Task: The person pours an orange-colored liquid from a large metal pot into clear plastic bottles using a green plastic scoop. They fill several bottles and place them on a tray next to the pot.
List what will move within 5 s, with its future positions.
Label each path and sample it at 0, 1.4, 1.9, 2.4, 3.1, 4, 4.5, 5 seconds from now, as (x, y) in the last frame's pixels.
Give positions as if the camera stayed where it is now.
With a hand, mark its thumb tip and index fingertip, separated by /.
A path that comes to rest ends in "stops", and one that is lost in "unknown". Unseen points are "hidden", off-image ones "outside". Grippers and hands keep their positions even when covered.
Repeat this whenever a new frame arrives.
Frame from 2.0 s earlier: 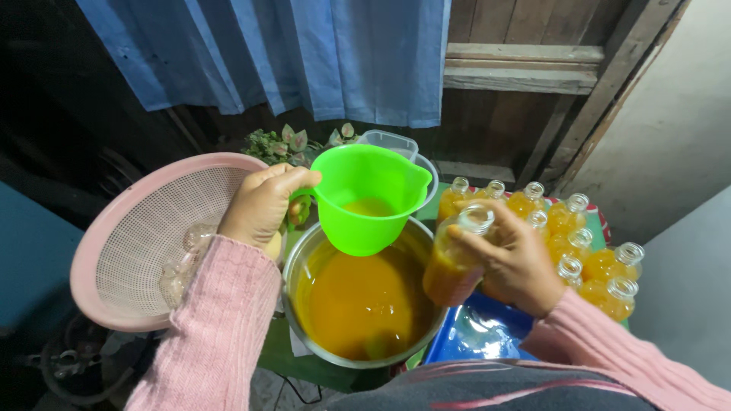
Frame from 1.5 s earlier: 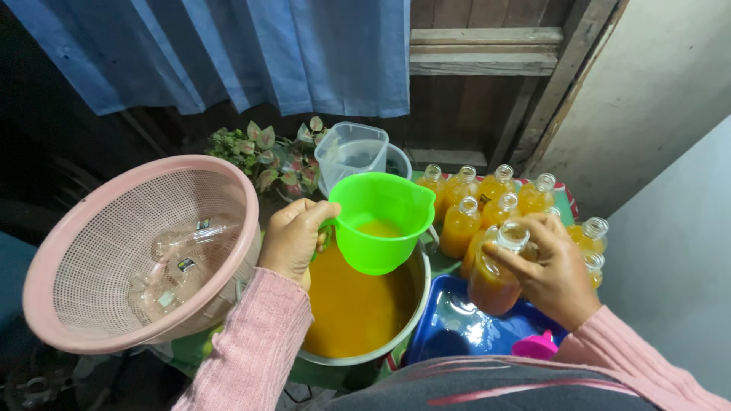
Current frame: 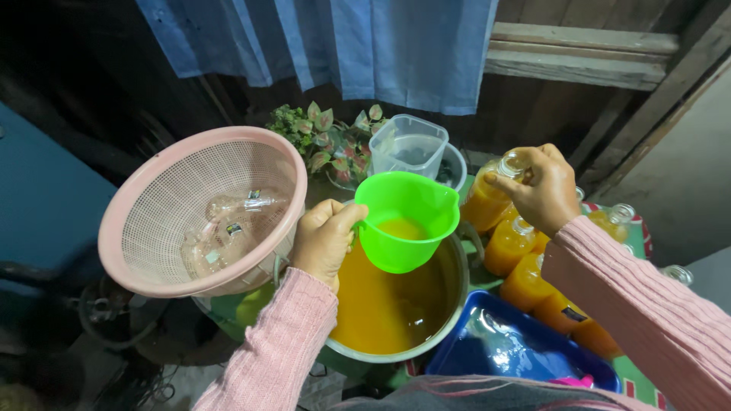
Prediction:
green plastic scoop: (404, 220) (387, 225) (370, 230) (346, 225) (319, 228) (355, 231) (353, 225) (314, 177)
clear plastic bottle: (493, 194) (474, 222) (468, 224) stops
left hand: (362, 209)/(350, 225) (351, 218)/(339, 232) (337, 232)/(334, 248) (314, 224)/(313, 238) (320, 253)/(316, 264) (211, 198)/(204, 197) (215, 209)/(203, 207) (213, 215)/(194, 212)
right hand: (489, 177)/(509, 160) (472, 202)/(477, 188) (411, 268)/(404, 277) (368, 244)/(361, 271) (331, 252)/(316, 258) (360, 249)/(349, 255) (360, 248)/(358, 250) (344, 206)/(342, 210)

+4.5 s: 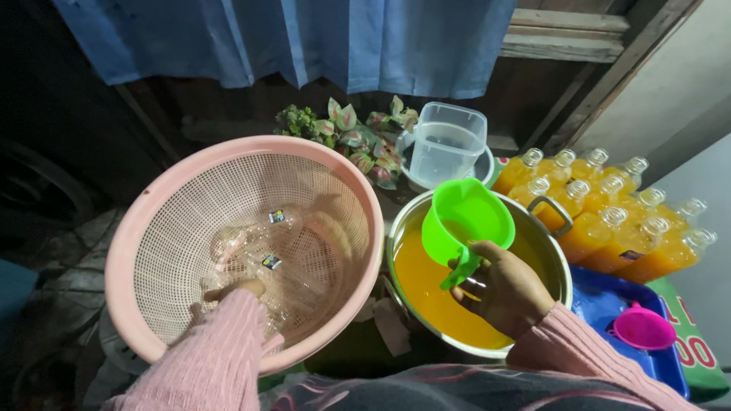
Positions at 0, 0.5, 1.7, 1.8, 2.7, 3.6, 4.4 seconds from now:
green plastic scoop: (467, 224) (431, 179) (515, 308) stops
clear plastic bottle: (254, 306) (252, 310) (255, 321) (255, 321) (255, 321) (267, 319) (274, 231)
left hand: (247, 242)/(226, 243) (246, 249)/(214, 250) (402, 268)/(390, 238) (402, 270)/(381, 230) (265, 268)/(217, 219) (253, 299)/(248, 292) (279, 190)/(280, 167)
right hand: (475, 247)/(466, 250) (463, 205)/(451, 210) (518, 268)/(532, 232) (483, 255)/(492, 202) (298, 274)/(306, 209) (278, 327)/(287, 293) (275, 265)/(298, 180)

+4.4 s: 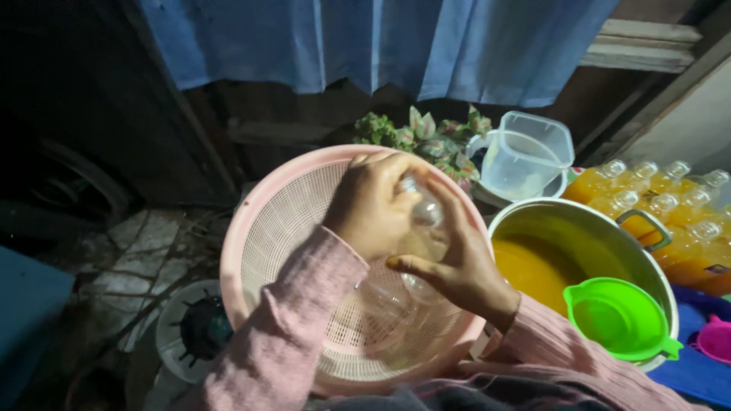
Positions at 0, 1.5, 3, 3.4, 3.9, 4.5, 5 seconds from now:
green plastic scoop: (617, 320) (617, 320) (639, 326) (606, 318) (611, 308) (602, 297) (534, 276)
clear plastic bottle: (420, 234) (702, 193) outside outside outside outside outside
left hand: (416, 192)/(420, 169) (699, 238)/(643, 158) (669, 336)/(605, 287) (678, 382)/(623, 331) (654, 371)/(622, 343) (591, 308)/(587, 301) (539, 294)/(531, 288)
right hand: (397, 267)/(434, 182) outside outside outside outside outside outside/(719, 203)

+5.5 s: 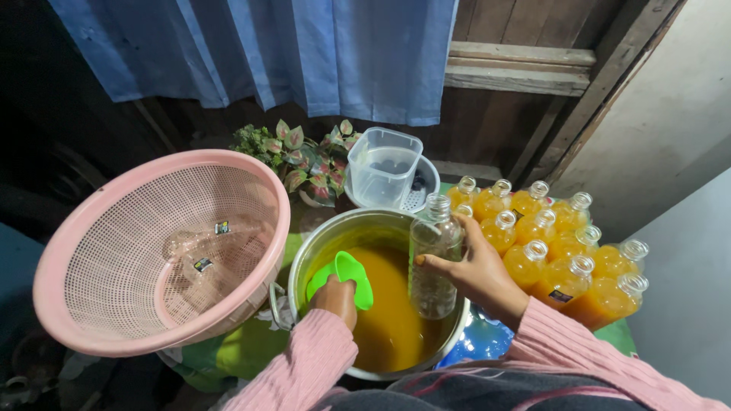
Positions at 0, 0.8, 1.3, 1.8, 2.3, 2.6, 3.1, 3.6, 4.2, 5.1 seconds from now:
green plastic scoop: (343, 282) (339, 286) (357, 294) (356, 278) (339, 250) (343, 249) (344, 251) (346, 250) stops
clear plastic bottle: (435, 257) (426, 286) (428, 288) (430, 289) (413, 304) (408, 304) stops
left hand: (349, 284)/(342, 280) (347, 311)/(344, 291) (357, 303)/(345, 287) (339, 264)/(328, 265) (323, 211)/(311, 217) (332, 207)/(318, 213) (338, 209)/(326, 214) (343, 209)/(329, 214) (346, 210)/(334, 212) (350, 209)/(337, 211)
right hand: (422, 261)/(445, 216) (412, 290)/(437, 254) (414, 294)/(441, 257) (422, 300)/(443, 254) (402, 322)/(417, 268) (397, 325)/(414, 265) (394, 325)/(410, 266) stops

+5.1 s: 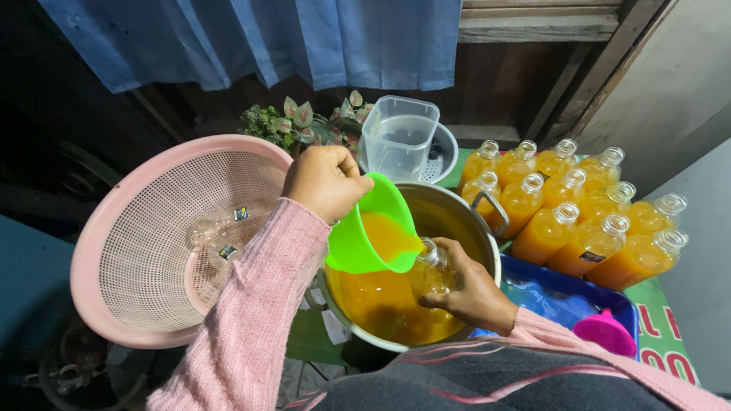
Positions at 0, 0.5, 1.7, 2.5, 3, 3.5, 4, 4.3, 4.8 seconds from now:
green plastic scoop: (372, 226) (372, 203) (377, 182) stops
clear plastic bottle: (433, 277) (435, 259) (437, 249) stops
left hand: (369, 184)/(355, 187) (369, 155)/(353, 158) (381, 129)/(364, 132) (382, 120)/(368, 124) (383, 119)/(370, 122) (389, 119)/(374, 122) (390, 117)/(376, 120) (393, 119)/(375, 119) (395, 120)/(379, 118)
right hand: (422, 301)/(434, 241) (424, 281)/(438, 220) (424, 268)/(438, 207) (425, 264)/(444, 199) (425, 265)/(441, 200) (424, 266)/(441, 203) (423, 268)/(438, 206) stops

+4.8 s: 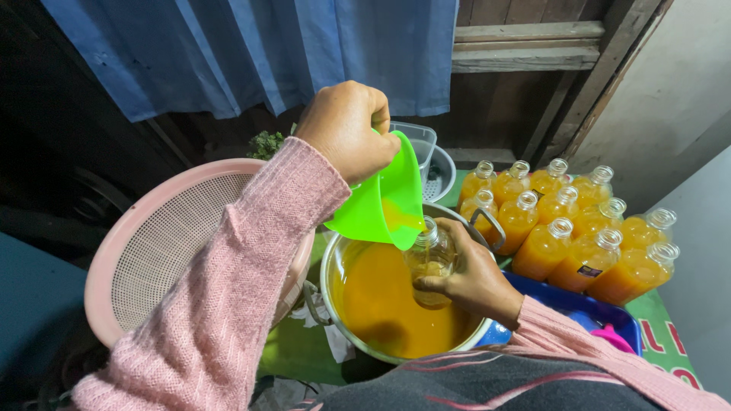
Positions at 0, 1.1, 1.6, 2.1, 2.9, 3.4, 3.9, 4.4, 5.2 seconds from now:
green plastic scoop: (378, 195) (385, 200) (393, 201) (406, 203) (399, 175) (428, 222) (446, 229) (397, 253) (368, 276)
clear plastic bottle: (432, 264) (431, 265) (429, 265) (429, 265) (456, 252) (500, 257) (495, 268) (483, 245) (470, 253)
left hand: (391, 141)/(376, 139) (397, 144)/(385, 142) (404, 146)/(394, 143) (417, 144)/(410, 145) (386, 129)/(372, 131) (447, 240)/(431, 218) (496, 267)/(472, 236) (390, 258)/(374, 240) (374, 288)/(372, 277)
right hand: (421, 283)/(432, 223) (419, 286)/(430, 226) (419, 286)/(431, 226) (419, 285)/(430, 225) (445, 264)/(461, 206) (489, 270)/(511, 214) (481, 308)/(492, 244) (466, 276)/(481, 229) (454, 287)/(463, 246)

